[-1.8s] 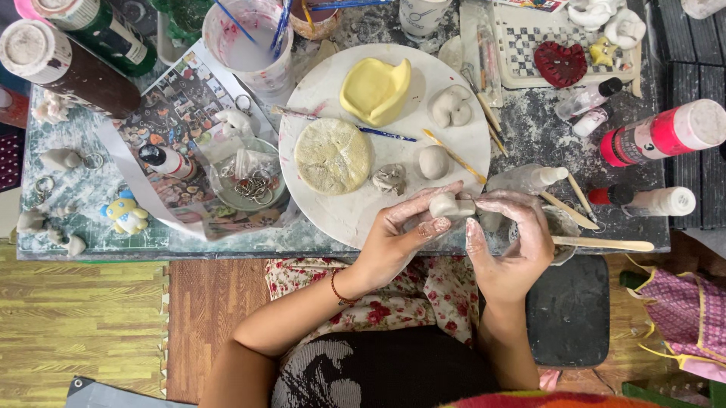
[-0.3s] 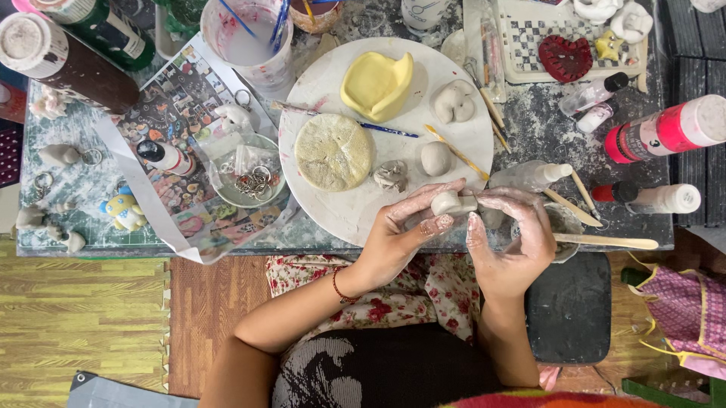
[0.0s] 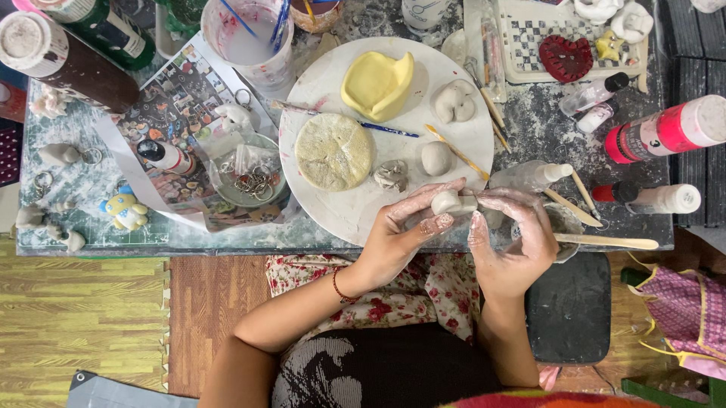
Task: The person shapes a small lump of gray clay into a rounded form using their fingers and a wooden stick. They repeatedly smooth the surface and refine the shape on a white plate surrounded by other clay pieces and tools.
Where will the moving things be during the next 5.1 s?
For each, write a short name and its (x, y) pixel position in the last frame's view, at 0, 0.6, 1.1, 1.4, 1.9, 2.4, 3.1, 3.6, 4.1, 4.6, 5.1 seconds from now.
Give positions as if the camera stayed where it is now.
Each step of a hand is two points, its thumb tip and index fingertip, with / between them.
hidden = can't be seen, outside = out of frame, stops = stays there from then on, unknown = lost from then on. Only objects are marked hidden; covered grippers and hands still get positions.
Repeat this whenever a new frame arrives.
heart-shaped gray clay piece: (453, 204) (380, 177) (370, 175) (388, 181) (421, 198) (425, 198) (429, 200) (428, 200) (428, 201) (419, 189) (455, 201)
yellow sculpting stick: (458, 153) (458, 153) (458, 153) (446, 177) (494, 194) (513, 213) (502, 227) (506, 228) (509, 219) (517, 242) (525, 284)
left hand: (447, 225)/(461, 197) (378, 196)/(377, 157) (368, 190)/(359, 145) (378, 195)/(379, 156) (410, 210)/(417, 178) (414, 212)/(421, 180) (418, 215)/(427, 179) (418, 215)/(429, 178) (419, 217)/(430, 180) (411, 200)/(415, 168) (448, 213)/(454, 180)
right hand: (474, 213)/(488, 198) (456, 188)/(479, 188) (463, 169)/(475, 153) (457, 191)/(475, 181) (507, 218)/(519, 194) (536, 223)/(518, 210) (500, 225)/(507, 216) (502, 225)/(508, 216) (511, 221)/(508, 211) (513, 236)/(520, 239) (516, 263)/(534, 270)

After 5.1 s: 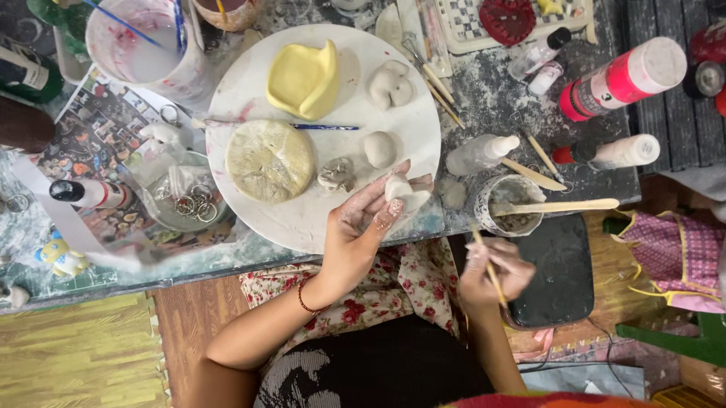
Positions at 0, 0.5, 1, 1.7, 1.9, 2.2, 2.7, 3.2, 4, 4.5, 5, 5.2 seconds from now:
heart-shaped gray clay piece: (405, 194) (403, 192) (403, 191) (402, 191) (399, 189) (384, 189) (378, 185) (379, 182) (387, 185) (399, 192) (484, 179) (463, 189)
yellow sculpting stick: (489, 266) (465, 261) (462, 258) (496, 265) (496, 266) (448, 188) (367, 173) stops
left hand: (398, 208)/(401, 170) (397, 206)/(400, 170) (394, 205)/(399, 168) (394, 204)/(399, 167) (392, 205)/(398, 167) (385, 205)/(379, 163) (380, 207)/(375, 161) (371, 202)/(377, 166) (340, 191)/(382, 169) (361, 211)/(385, 174) (338, 217)/(326, 173) (363, 205)/(349, 147)
right hand: (483, 243)/(501, 248) (452, 249)/(466, 252) (450, 250)/(461, 255) (495, 257)/(504, 259) (495, 259)/(504, 256) (450, 187)/(460, 173) (427, 203)/(396, 194) (426, 203)/(399, 195) (405, 180)/(394, 178) (383, 209)/(409, 182) (495, 199)/(480, 161) (488, 205)/(452, 176)

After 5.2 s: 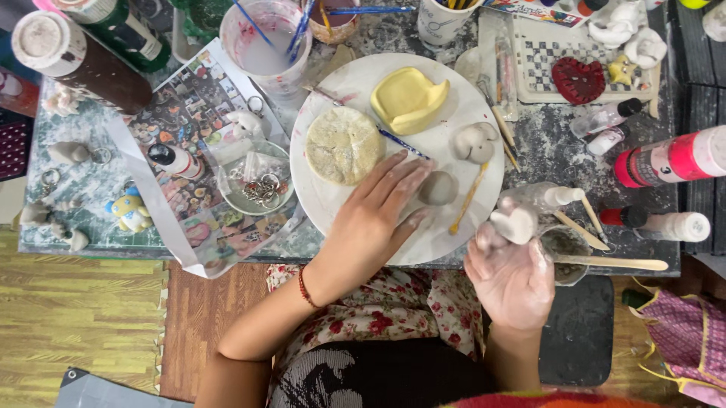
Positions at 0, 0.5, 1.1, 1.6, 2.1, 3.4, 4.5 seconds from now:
heart-shaped gray clay piece: (515, 224) (515, 252) (483, 251) (468, 247) (467, 247) (440, 264) (424, 253)
smooth gray clay ball: (438, 188) (444, 196) (452, 208) (457, 217) (458, 220) (420, 246) (404, 231)
left hand: (423, 220)/(427, 166) (428, 208)/(452, 164) (431, 212)/(463, 177) (446, 224)/(469, 188) (450, 232)/(466, 190) (407, 273)/(431, 224) (399, 259)/(420, 208)
right hand: (537, 244)/(505, 210) (542, 253)/(487, 250) (462, 260)/(523, 227) (447, 254)/(495, 227) (445, 244)/(494, 216) (415, 267)/(470, 243) (400, 252)/(451, 243)

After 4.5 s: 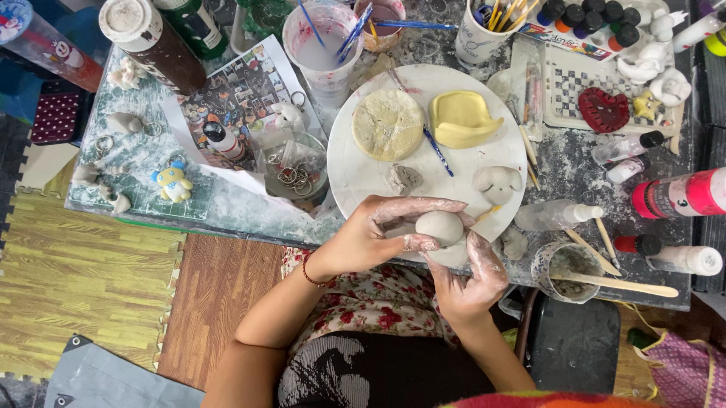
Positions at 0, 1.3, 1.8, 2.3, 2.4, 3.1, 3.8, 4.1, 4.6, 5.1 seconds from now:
heart-shaped gray clay piece: (451, 254) (464, 244) (466, 236) (477, 242) (478, 243) (463, 248) (469, 234) stops
smooth gray clay ball: (439, 228) (466, 216) (474, 213) (471, 218) (472, 218) (465, 222) (461, 213) (456, 216) (455, 218) (450, 219)
left hand: (434, 252)/(458, 207) (457, 240)/(480, 186) (471, 264)/(488, 187) (457, 247)/(481, 192) (456, 256)/(479, 193) (456, 267)/(476, 189) (445, 235)/(455, 171) (442, 233)/(462, 191) (439, 234)/(460, 197) (429, 235)/(455, 198)
right hand: (427, 251)/(481, 246) (440, 243)/(492, 231) (450, 238)/(500, 232) (453, 244)/(506, 229) (452, 247)/(505, 231) (449, 260)/(497, 236) (443, 236)/(488, 207) (447, 237)/(493, 206) (446, 242)/(491, 217) (442, 242)/(487, 217)

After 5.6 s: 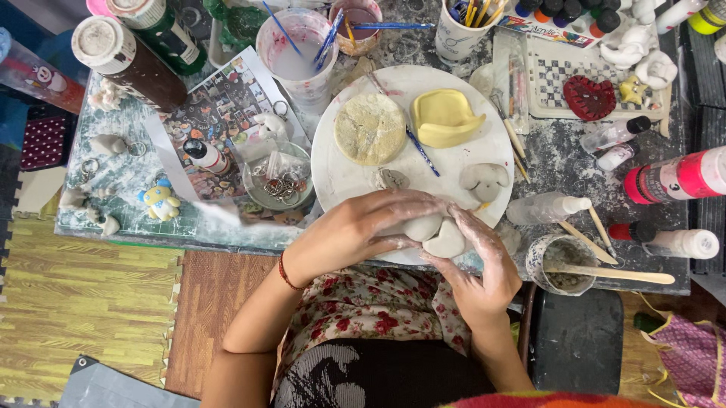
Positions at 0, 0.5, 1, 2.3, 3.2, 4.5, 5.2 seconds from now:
heart-shaped gray clay piece: (446, 240) (446, 241) (410, 242) (427, 241) (413, 242) (444, 244) (428, 245)
smooth gray clay ball: (423, 227) (423, 231) (395, 225) (403, 234) (395, 233) hidden (366, 202)
yellow sculpting stick: (480, 207) (480, 207) (480, 207) (480, 207) (480, 207) (465, 235) (500, 228)
left hand: (407, 251)/(432, 206) (413, 252)/(434, 211) (378, 251)/(419, 199) (393, 259)/(415, 211) (384, 264)/(420, 216) (375, 236)/(384, 194) (437, 279)/(426, 222)
right hand: (424, 251)/(465, 220) (424, 252)/(463, 221) (392, 258)/(423, 222) (412, 261)/(439, 223) (421, 270)/(442, 225) (421, 252)/(465, 228) (494, 241)/(510, 232)

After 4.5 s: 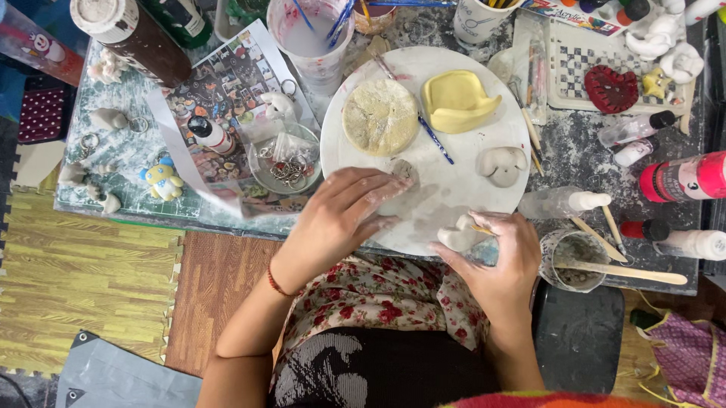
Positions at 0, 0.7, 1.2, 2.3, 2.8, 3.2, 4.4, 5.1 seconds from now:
heart-shaped gray clay piece: (457, 237) (441, 238) (439, 238) (437, 238) (430, 240) stops
yellow sculpting stick: (483, 230) (522, 225) (531, 225) (523, 242) (503, 253) (497, 247) (490, 227) (490, 223)
left hand: (386, 227)/(398, 184) (449, 273)/(442, 214) (433, 266)/(442, 214) (430, 267)/(443, 207) (447, 267)/(434, 196) (435, 267)/(433, 204) stops
right hand: (433, 244)/(480, 222) (510, 237)/(527, 228) (512, 236)/(497, 232) (527, 254)/(512, 238) (491, 259)/(499, 246) (478, 249)/(488, 241) (478, 236)/(475, 228) (477, 230)/(477, 223)

